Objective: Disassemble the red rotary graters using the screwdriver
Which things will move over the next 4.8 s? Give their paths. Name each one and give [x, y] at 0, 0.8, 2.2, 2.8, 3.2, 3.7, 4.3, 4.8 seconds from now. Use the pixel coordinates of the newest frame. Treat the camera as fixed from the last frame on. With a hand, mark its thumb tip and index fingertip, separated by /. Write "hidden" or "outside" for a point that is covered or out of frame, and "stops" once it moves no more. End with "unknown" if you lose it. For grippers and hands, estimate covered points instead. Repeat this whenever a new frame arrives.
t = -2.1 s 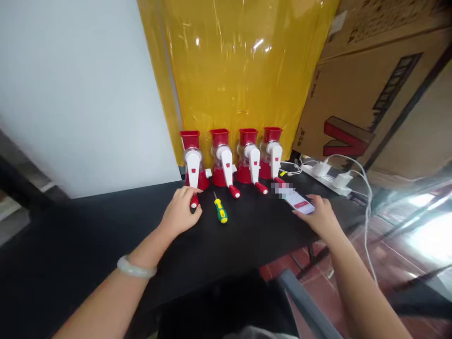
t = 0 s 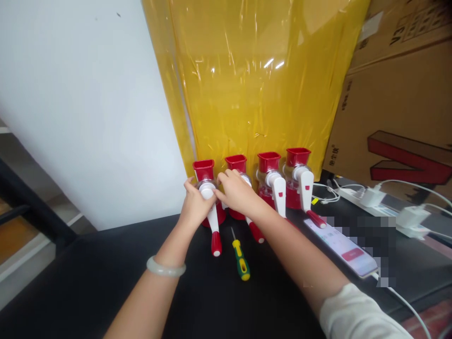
red rotary grater: [208, 193] [207, 198] [200, 208] [200, 208] [200, 208] [204, 210] [204, 225] [201, 227]
left hand: [215, 193]/[195, 178] [204, 201]/[192, 181] [184, 203]/[180, 193] [182, 203]/[180, 194] [181, 211]/[184, 199] [188, 210]/[189, 199] [185, 228]/[193, 208] [184, 228]/[193, 209]
right hand: [215, 190]/[219, 187] [227, 195]/[223, 189] [217, 219]/[212, 192] [215, 220]/[212, 194] [211, 207]/[209, 176] [207, 206]/[202, 172] [204, 218]/[200, 177] [203, 208]/[198, 184]

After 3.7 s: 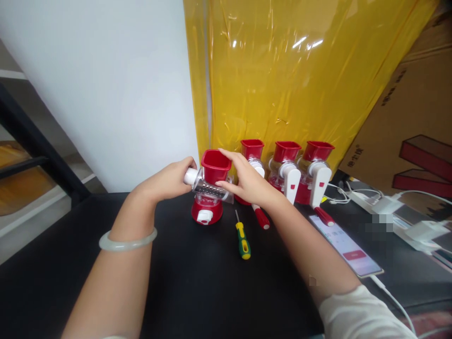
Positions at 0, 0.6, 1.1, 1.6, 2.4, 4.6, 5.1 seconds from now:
red rotary grater: [210, 188] [210, 203] [207, 204] [208, 204] [216, 194] [232, 175] [249, 175]
red rotary grater: [254, 165] [254, 165] [254, 165] [254, 165] [254, 165] [254, 165] [282, 172]
red rotary grater: [285, 173] [285, 173] [285, 173] [285, 173] [285, 173] [285, 173] [310, 172]
red rotary grater body with suction base: [313, 181] [313, 181] [313, 181] [313, 181] [313, 181] [336, 172] [344, 166]
red food pusher: [319, 151] [319, 151] [319, 151] [319, 151] [319, 151] [358, 137] [353, 130]
white crank with red grip: [319, 191] [319, 191] [319, 191] [319, 191] [319, 191] [357, 198] [351, 187]
left hand: [196, 185]/[197, 175] [193, 202]/[201, 185] [191, 201]/[201, 185] [192, 202]/[202, 188] [191, 195]/[193, 184] [244, 195]/[232, 181] [258, 195]/[241, 178]
right hand: [217, 184]/[216, 148] [215, 195]/[214, 153] [215, 185]/[212, 160] [217, 181]/[212, 162] [230, 165]/[224, 143] [339, 165]/[363, 148] [337, 156]/[358, 140]

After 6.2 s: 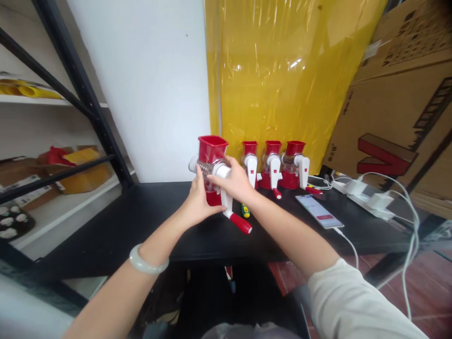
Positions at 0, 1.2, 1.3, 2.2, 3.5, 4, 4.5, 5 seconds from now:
red rotary grater body with suction base: [213, 181] [216, 193] [216, 194] [213, 192] [212, 201] stops
red food pusher: [212, 148] [216, 160] [216, 163] [215, 159] [233, 152] [220, 168] [215, 171] [215, 171]
white crank with red grip: [227, 202] [190, 202] [188, 200] [184, 187] [180, 188] [175, 188] stops
metal grating drum: [206, 169] [218, 178] [219, 179] [215, 181] [208, 185] [202, 185] stops
clear plastic grater housing: [208, 166] [217, 176] [217, 177] [215, 178] [208, 178] [201, 178] [203, 179] [205, 180]
left hand: [226, 208]/[195, 162] [200, 199]/[215, 180] [199, 196]/[211, 176] [199, 188]/[200, 185] [195, 189]/[194, 189] [192, 189]/[192, 186] unknown
right hand: [208, 176]/[222, 154] [212, 199]/[223, 172] [224, 187]/[231, 162] [214, 164]/[215, 145] [231, 151]/[237, 153] [221, 169]/[221, 169] [219, 172]/[218, 171] [218, 174]/[216, 173]

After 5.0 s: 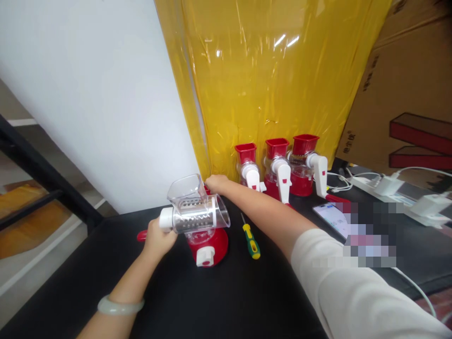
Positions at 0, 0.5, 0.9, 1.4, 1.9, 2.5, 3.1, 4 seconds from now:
red rotary grater body with suction base: [206, 235] [206, 237] [209, 236] [210, 237] [217, 248] [213, 254] [214, 246] [216, 275]
white crank with red grip: [157, 227] [157, 227] [163, 225] [157, 244] [160, 248] [158, 239] [167, 243] [160, 274]
metal grating drum: [195, 216] [196, 216] [204, 211] [206, 210] [211, 216] [212, 216] [207, 212] [214, 236]
clear plastic grater housing: [194, 206] [196, 207] [203, 203] [204, 199] [209, 204] [210, 204] [204, 199] [212, 220]
left hand: [176, 225]/[176, 226] [175, 225]/[175, 226] [181, 224]/[180, 224] [183, 223]/[180, 215] [185, 224]/[184, 216] [186, 221]/[183, 225] [182, 229]/[179, 199] [178, 252]/[173, 226]
right hand: [212, 191]/[209, 189] [213, 195]/[207, 190] [222, 186]/[228, 197] [207, 234]/[206, 219] [216, 235]/[212, 223] [215, 233]/[210, 221] [213, 225]/[214, 213] [222, 254]/[223, 234]

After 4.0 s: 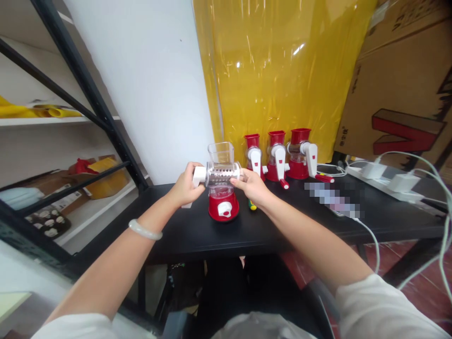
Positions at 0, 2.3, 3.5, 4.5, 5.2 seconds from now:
red rotary grater body with suction base: [223, 200] [219, 197] [216, 195] [219, 200] [219, 200]
white crank with red grip: [194, 186] [199, 212] [200, 216] stops
metal grating drum: [223, 176] [219, 174] [244, 180] [232, 156] [232, 174]
left hand: [203, 184]/[200, 169] [209, 185]/[208, 190] [254, 196]/[238, 168] [214, 192]/[199, 175] [216, 200]/[210, 189]
right hand: [227, 179]/[228, 175] [222, 172]/[225, 173] [245, 176]/[242, 170] [226, 161]/[236, 151] [232, 174]/[235, 171]

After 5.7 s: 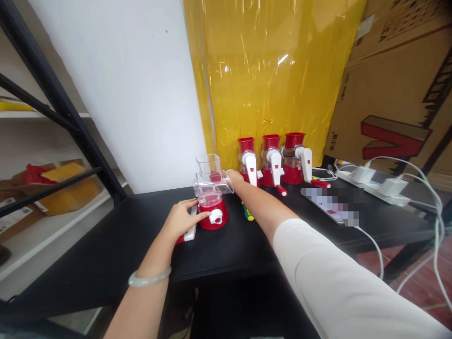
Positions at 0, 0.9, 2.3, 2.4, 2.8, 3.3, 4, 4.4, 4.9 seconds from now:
red rotary grater body with suction base: [213, 213] [213, 213] [214, 215] [214, 216] [214, 218] [214, 218] [213, 213] [192, 191] [140, 199]
clear plastic grater housing: [211, 178] [211, 178] hidden hidden [211, 181] [212, 183] [239, 179] [235, 184] [223, 203]
left hand: [208, 213]/[201, 201] [204, 211]/[197, 201] [211, 208]/[202, 211] [211, 208]/[202, 210] [210, 208]/[202, 217] [211, 209]/[203, 217] [216, 208]/[205, 184] [191, 184]/[174, 168] [143, 188]/[113, 187]

